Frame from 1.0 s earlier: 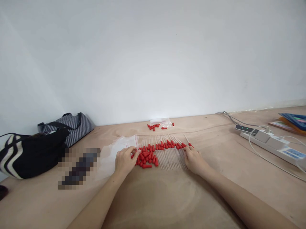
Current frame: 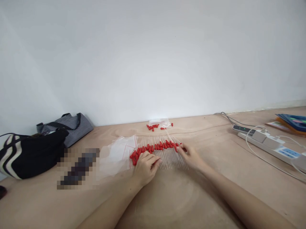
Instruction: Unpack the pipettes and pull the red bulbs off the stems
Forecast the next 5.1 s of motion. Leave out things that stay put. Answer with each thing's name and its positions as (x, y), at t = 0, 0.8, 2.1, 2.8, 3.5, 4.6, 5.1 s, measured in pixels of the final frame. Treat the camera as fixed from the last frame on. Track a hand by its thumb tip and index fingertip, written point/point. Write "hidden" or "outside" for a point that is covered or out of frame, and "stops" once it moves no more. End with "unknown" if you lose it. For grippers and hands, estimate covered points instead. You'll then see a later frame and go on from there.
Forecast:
pipette with red bulb: (176, 148) (160, 166) hidden hidden hidden hidden hidden
pipette with red bulb: hidden hidden (183, 147) (183, 147) (184, 148) (159, 161) (163, 168)
left hand: (160, 161)/(162, 160) (162, 164)/(157, 166) (138, 154)/(141, 153) (144, 163)/(145, 151) (148, 164)/(150, 152) (162, 162)/(159, 164) (164, 168)/(161, 170)
right hand: (178, 147)/(179, 153) (167, 163)/(164, 166) (177, 156)/(169, 153) (166, 155)/(166, 159) (182, 144)/(184, 147) (171, 162)/(167, 159) (172, 166)/(166, 167)

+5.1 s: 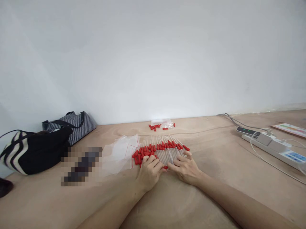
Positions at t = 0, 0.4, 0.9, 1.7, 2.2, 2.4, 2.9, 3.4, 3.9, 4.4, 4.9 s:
red rubber bulb: hidden hidden (140, 152) (135, 166) (132, 174) (135, 178) (134, 153) hidden hidden hidden hidden
pipette with red bulb: hidden hidden hidden hidden hidden hidden hidden hidden (142, 147) (159, 158) (165, 165)
left hand: (166, 168)/(163, 170) (164, 166)/(160, 169) (141, 153)/(145, 151) (132, 167)/(131, 162) (134, 148)/(133, 149) (136, 182)/(136, 172) (136, 155)/(132, 155) (136, 147)/(133, 149) (141, 145)/(137, 148) (159, 159)/(159, 161) (164, 165)/(164, 166)
right hand: (175, 166)/(168, 166) (174, 167)/(163, 164) (181, 156)/(173, 149) (176, 155)/(171, 155) (183, 148)/(181, 151) (179, 154)/(176, 153) (180, 152)/(177, 152) (180, 152)/(177, 153) (180, 153)/(177, 153) (176, 157)/(173, 150) (172, 165)/(168, 166)

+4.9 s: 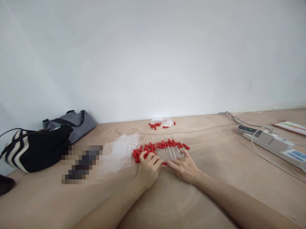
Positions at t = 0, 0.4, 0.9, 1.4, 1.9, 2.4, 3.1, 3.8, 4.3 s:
pipette with red bulb: (186, 146) (186, 146) (186, 146) (186, 146) (185, 145) (187, 141) (167, 158) (164, 161) (165, 163)
left hand: (164, 163)/(164, 164) (161, 162)/(161, 164) (134, 148)/(135, 146) (130, 150)/(127, 149) (135, 153)/(131, 152) (135, 153)/(129, 154) (167, 157)/(172, 160) (164, 162)/(164, 163) (161, 161)/(164, 164)
right hand: (172, 164)/(168, 164) (175, 164)/(164, 161) (190, 150)/(187, 152) (187, 153)/(183, 153) (186, 144)/(189, 144) (190, 142)/(189, 144) (169, 161)/(167, 160) (172, 160)/(168, 162) (172, 161)/(167, 162)

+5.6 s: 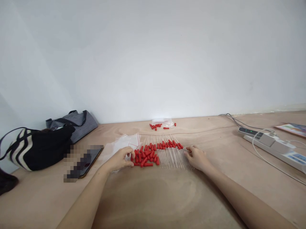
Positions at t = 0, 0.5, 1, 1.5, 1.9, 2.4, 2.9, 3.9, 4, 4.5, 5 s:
red rubber bulb: (132, 159) (131, 157) (131, 145) (107, 163) stops
pipette with red bulb: hidden hidden hidden (143, 143) (158, 159) (164, 164) hidden hidden hidden hidden hidden
pipette with red bulb: hidden hidden hidden hidden hidden hidden hidden hidden hidden (147, 145) (155, 148)
left hand: (133, 163)/(133, 160) (133, 162)/(132, 160) (139, 146)/(137, 147) (142, 143)/(140, 147) (158, 159)/(158, 160) (163, 164)/(164, 164) (156, 158)/(159, 159) (138, 148)/(138, 150) (138, 146)/(139, 148) (147, 145)/(143, 146) (151, 150)/(152, 151)
right hand: (186, 153)/(186, 151) (186, 151)/(186, 150) (185, 150)/(185, 149) (185, 150)/(183, 150) (176, 158)/(172, 149) (172, 163)/(168, 165) (177, 162)/(166, 157) (166, 160)/(164, 160) (165, 161)/(164, 160) (176, 150)/(174, 149) (183, 152)/(181, 147)

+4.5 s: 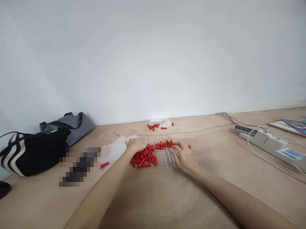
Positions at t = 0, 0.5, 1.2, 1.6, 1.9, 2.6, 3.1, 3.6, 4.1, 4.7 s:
pipette with red bulb: (145, 146) (152, 148) (164, 164) (163, 164) hidden hidden hidden hidden hidden hidden
red rubber bulb: hidden hidden hidden hidden (151, 154) (139, 150) (136, 153) hidden hidden hidden
pipette with red bulb: hidden hidden hidden hidden hidden hidden hidden (146, 146) (141, 136) (163, 163)
left hand: (145, 145)/(141, 147) (149, 151)/(149, 152) (162, 163)/(164, 164) (161, 162)/(163, 165) (151, 155)/(153, 156) (138, 152)/(138, 149) (142, 152)/(138, 152) (147, 146)/(144, 145) (142, 136)/(141, 139) (161, 163)/(163, 165)
right hand: (173, 150)/(171, 149) (181, 152)/(178, 147) (171, 164)/(167, 163) (172, 163)/(164, 162) (180, 157)/(167, 152) (185, 155)/(178, 153) (179, 154)/(177, 157) (189, 144)/(187, 149) (187, 145)/(185, 150) (171, 163)/(166, 162)

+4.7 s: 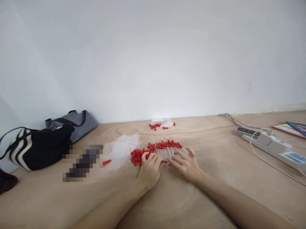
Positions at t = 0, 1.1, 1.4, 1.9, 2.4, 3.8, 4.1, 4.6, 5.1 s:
red rubber bulb: (107, 162) (107, 162) (107, 162) (107, 162) (107, 162) (108, 162) (109, 154) (140, 147) hidden
pipette with red bulb: hidden hidden (169, 143) (162, 145) (177, 150) (190, 150) stops
left hand: (163, 162)/(164, 163) (153, 156)/(155, 158) (153, 156)/(157, 155) (155, 159)/(153, 160) (149, 155)/(148, 152) (110, 159)/(111, 156) (111, 157)/(112, 155) (143, 147)/(142, 147) (150, 139)/(148, 139)
right hand: (172, 162)/(167, 161) (177, 156)/(172, 156) (168, 146)/(167, 149) (161, 148)/(161, 148) (178, 151)/(174, 150) (192, 146)/(191, 148) stops

